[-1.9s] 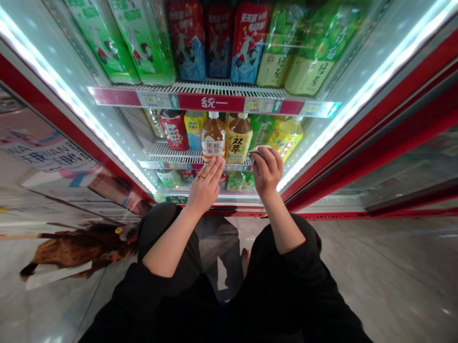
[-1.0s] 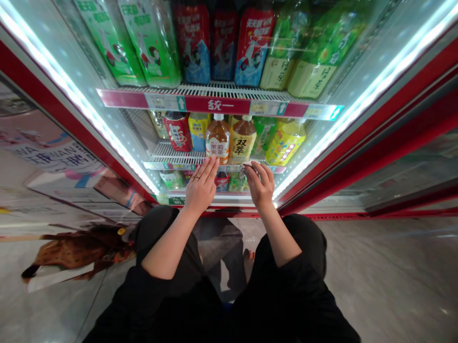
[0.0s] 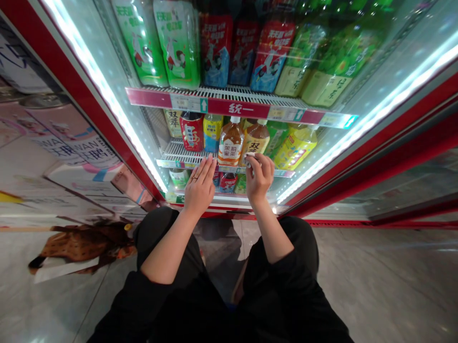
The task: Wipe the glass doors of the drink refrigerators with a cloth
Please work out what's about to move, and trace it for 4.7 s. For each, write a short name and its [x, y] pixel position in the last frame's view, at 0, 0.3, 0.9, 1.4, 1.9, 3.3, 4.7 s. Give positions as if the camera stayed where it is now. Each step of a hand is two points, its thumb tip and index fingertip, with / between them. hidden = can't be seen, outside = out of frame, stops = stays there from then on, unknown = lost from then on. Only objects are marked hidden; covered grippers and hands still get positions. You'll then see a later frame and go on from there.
small white wiping cloth: [250, 157] [250, 167] [240, 167] [227, 163] [227, 165] [213, 149] [192, 162]
left hand: [209, 180]/[216, 158] [211, 179]/[218, 157] [204, 178]/[210, 155] [197, 182]/[204, 159] [197, 174]/[209, 154] [189, 176]/[200, 156] [163, 173]/[162, 148]
right hand: [251, 163]/[244, 158] [252, 173]/[246, 167] [242, 172]/[236, 167] [230, 169]/[223, 164] [231, 169]/[225, 165] [216, 155]/[208, 149] [194, 166]/[186, 163]

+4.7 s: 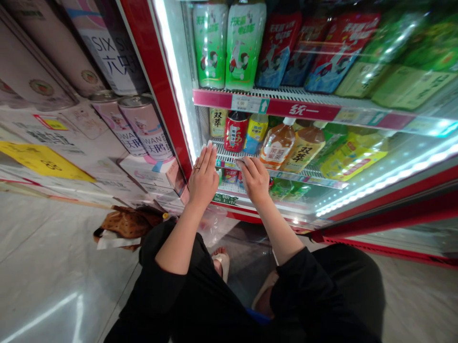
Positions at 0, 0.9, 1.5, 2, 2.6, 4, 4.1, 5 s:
small white wiping cloth: [239, 162] [222, 157] [228, 155] [226, 154] [229, 153] [197, 149] [203, 150] [189, 140]
left hand: [211, 170]/[216, 146] [210, 171]/[211, 147] [219, 164]/[229, 154] [225, 163]/[223, 153] [229, 166]/[235, 156] [194, 152]/[199, 148] [200, 154]/[204, 150] [183, 143]/[187, 138]
right hand: [241, 166]/[233, 163] [223, 162]/[216, 157] [231, 161]/[227, 154] [232, 167]/[225, 154] [243, 173]/[231, 156] [239, 172]/[225, 153] [234, 173]/[218, 155] [218, 167]/[197, 152]

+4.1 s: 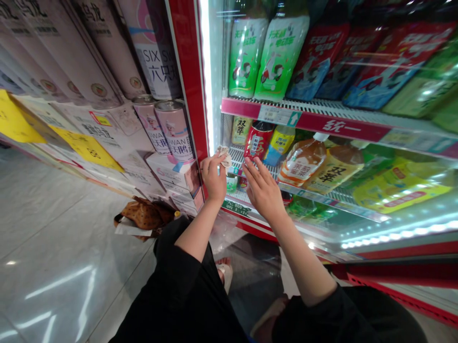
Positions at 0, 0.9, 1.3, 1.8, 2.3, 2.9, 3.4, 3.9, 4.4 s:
small white wiping cloth: [223, 156] [211, 144] [214, 148] [204, 150] [204, 156] [213, 160] [210, 162] [215, 161] [225, 163]
left hand: [220, 160]/[225, 156] [205, 147]/[210, 143] [209, 153]/[216, 149] [200, 156]/[204, 150] [200, 161]/[204, 155] [210, 165]/[215, 160] [208, 167]/[213, 162] [214, 165]/[218, 163] [222, 168]/[229, 166]
right hand: [252, 183]/[238, 163] [236, 175]/[217, 158] [231, 174]/[215, 157] [236, 178]/[224, 160] [235, 181]/[222, 162] [239, 185]/[227, 165] [243, 188]/[231, 169] [243, 188]/[232, 170] [260, 197]/[250, 179]

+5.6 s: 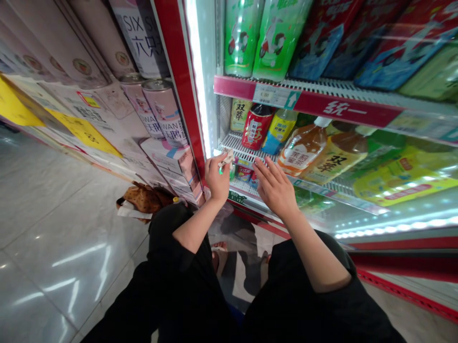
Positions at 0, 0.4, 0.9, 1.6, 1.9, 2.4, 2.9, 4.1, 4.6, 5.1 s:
small white wiping cloth: [228, 158] [235, 157] [244, 154] [257, 169] [269, 176] [279, 180] [286, 184] [327, 200] [332, 206] [352, 210]
left hand: [226, 161]/[227, 155] [231, 161]/[235, 155] [238, 161]/[246, 156] [253, 173]/[259, 170] [265, 184]/[274, 181] [274, 188]/[284, 188] [283, 191]/[290, 189] [323, 205]/[332, 205] [331, 213]/[338, 214] [348, 215]/[357, 216]
right hand: [261, 181]/[252, 163] [266, 183]/[255, 164] [274, 188]/[263, 170] [285, 194]/[274, 180] [293, 198]/[281, 182] [306, 204]/[293, 187] [316, 206]/[303, 191] [351, 220]/[336, 202] [371, 226]/[360, 206] [397, 238]/[397, 214]

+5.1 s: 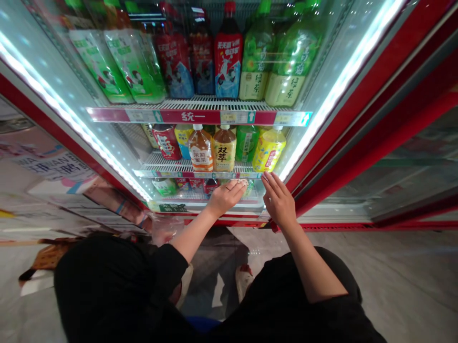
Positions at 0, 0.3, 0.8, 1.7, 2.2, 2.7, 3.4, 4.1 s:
small white wiping cloth: [243, 183] [256, 175] [267, 176] [283, 181] [278, 185] [289, 183] [284, 187] [272, 190]
left hand: [241, 187]/[248, 186] [249, 184]/[260, 178] [264, 184]/[271, 180] [285, 190]/[287, 190] [281, 192]/[283, 192] [293, 190]/[293, 192] [284, 192]/[286, 191] [271, 197]/[277, 196]
right hand: [269, 191]/[259, 175] [272, 196]/[260, 182] [286, 195]/[279, 177] [308, 196]/[309, 177] [307, 198]/[309, 177] [309, 199]/[310, 179] [304, 204]/[299, 186] [298, 208]/[290, 191]

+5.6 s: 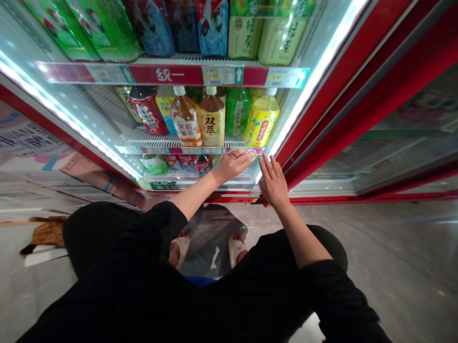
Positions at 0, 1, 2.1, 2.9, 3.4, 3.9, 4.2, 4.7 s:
small white wiping cloth: [251, 153] [234, 157] [220, 160] [218, 152] [213, 156] [207, 148] [213, 154] [195, 153]
left hand: [246, 162]/[256, 159] [231, 164]/[240, 160] [217, 167]/[227, 163] [211, 158]/[220, 154] [208, 163]/[219, 160] [203, 155]/[211, 150] [209, 163]/[219, 159] [191, 162]/[201, 161]
right hand: [265, 178]/[256, 159] [261, 175]/[252, 157] [249, 172]/[242, 154] [241, 170]/[233, 156] [241, 170]/[231, 154] [240, 170]/[230, 156] [236, 170]/[226, 156] [224, 167]/[210, 151]

